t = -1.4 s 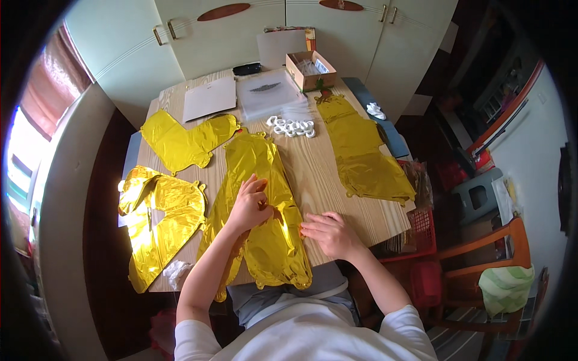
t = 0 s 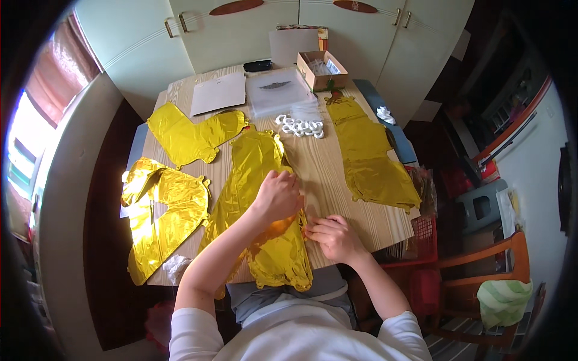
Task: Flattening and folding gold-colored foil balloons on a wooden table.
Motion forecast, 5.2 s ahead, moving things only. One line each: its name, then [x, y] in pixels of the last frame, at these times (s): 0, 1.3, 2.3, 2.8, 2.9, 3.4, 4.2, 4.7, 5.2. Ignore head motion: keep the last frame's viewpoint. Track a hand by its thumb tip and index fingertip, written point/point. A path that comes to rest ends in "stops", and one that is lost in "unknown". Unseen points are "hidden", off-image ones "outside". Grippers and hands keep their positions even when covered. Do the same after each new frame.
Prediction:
gold foil letter balloon: [264, 203] [264, 207] [265, 210] [260, 208] [260, 208] [267, 208] [271, 207] [270, 216] [271, 205]
left hand: [300, 197]/[294, 185] [294, 220]/[293, 182] [294, 218]/[294, 186] [301, 231]/[304, 213] [303, 225]/[303, 206] [291, 172]/[287, 159] [298, 192]/[283, 148] [305, 216]/[300, 159] [288, 161]/[268, 117]

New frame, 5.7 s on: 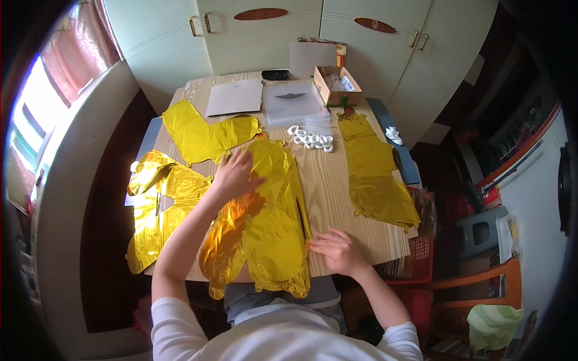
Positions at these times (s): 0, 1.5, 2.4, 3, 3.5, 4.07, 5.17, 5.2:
gold foil letter balloon: [266, 212] [269, 217] [265, 216] [273, 213] [276, 209] [279, 212] stops
left hand: [265, 181]/[249, 152] [257, 241]/[250, 211] [211, 285]/[200, 287] [267, 283]/[262, 279] [302, 273]/[299, 267] [262, 225]/[255, 195] [267, 216]/[259, 178] [266, 215]/[257, 176]
right hand: [324, 249]/[313, 246] [289, 213]/[298, 184] unknown

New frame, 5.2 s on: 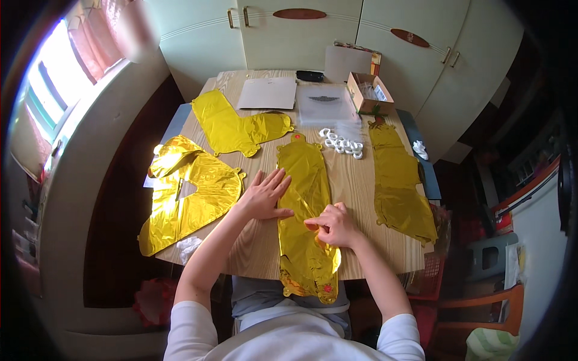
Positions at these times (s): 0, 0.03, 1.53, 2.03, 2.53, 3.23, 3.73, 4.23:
right hand: [321, 229]/[308, 224] [321, 229]/[308, 224] [291, 265]/[283, 249] [299, 256]/[294, 242] [321, 232]/[315, 217] [319, 234]/[311, 219] stops

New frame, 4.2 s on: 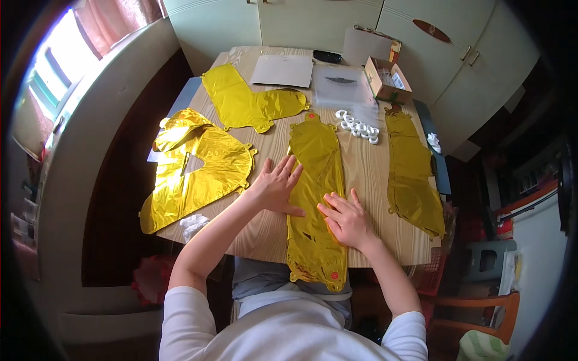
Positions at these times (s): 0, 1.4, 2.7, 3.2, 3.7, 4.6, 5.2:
gold foil letter balloon: [316, 194] [320, 198] [319, 199] [319, 198] [319, 194] [315, 235] [315, 235]
right hand: [328, 218]/[322, 206] [294, 256]/[286, 240] [341, 271]/[336, 275] [350, 271]/[347, 274] [328, 231]/[326, 210] [326, 235]/[325, 210] [323, 240]/[322, 215]

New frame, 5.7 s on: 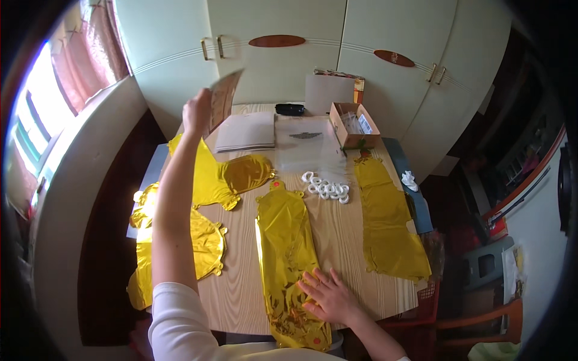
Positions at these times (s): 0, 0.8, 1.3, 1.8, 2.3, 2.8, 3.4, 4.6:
gold foil letter balloon: [289, 260] [289, 260] [289, 260] [289, 260] [289, 260] [289, 260] [289, 260] [297, 302]
cardboard backing card: [222, 99] [283, 268] [289, 261] [284, 261] stops
left hand: [207, 96]/[206, 97] [296, 291]/[301, 270] [279, 280]/[283, 244] [277, 282]/[279, 250] [278, 278]/[291, 263] [278, 278]/[293, 265] stops
right hand: [305, 306]/[301, 281] [318, 252]/[326, 226] [320, 250]/[322, 231] [304, 271]/[304, 246] [307, 266]/[305, 245] [304, 272]/[304, 246] [305, 266]/[305, 243] [321, 303]/[311, 297]

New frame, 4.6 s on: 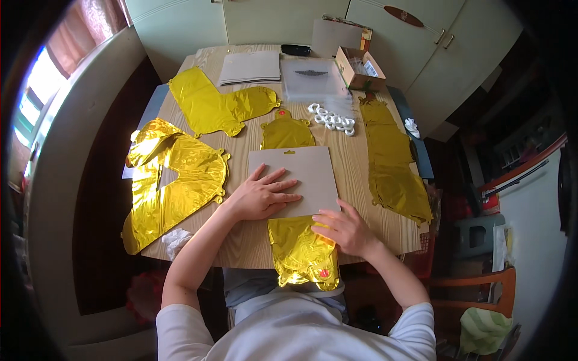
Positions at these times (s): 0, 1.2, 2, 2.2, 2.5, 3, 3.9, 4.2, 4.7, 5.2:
gold foil letter balloon: [302, 235] [293, 216] [294, 213] [295, 214] [292, 216] [290, 220] stops
cardboard backing card: [293, 182] [293, 215] [294, 214] [294, 214] [287, 223] stops
left hand: [284, 206]/[299, 197] [274, 238]/[289, 227] [273, 242]/[265, 233] [269, 235]/[264, 227] [315, 288]/[316, 261] [310, 290]/[310, 259] [308, 290]/[313, 259] [308, 289]/[313, 259] [308, 291]/[313, 259] [307, 288]/[290, 248]
right hand: [328, 235]/[317, 228] [311, 256]/[334, 206] [314, 244]/[328, 206] [314, 240]/[325, 206] [316, 241]/[325, 208] [314, 247]/[312, 216] [315, 245]/[306, 238] [313, 244]/[303, 237] [311, 261]/[306, 246] [314, 268]/[308, 250]

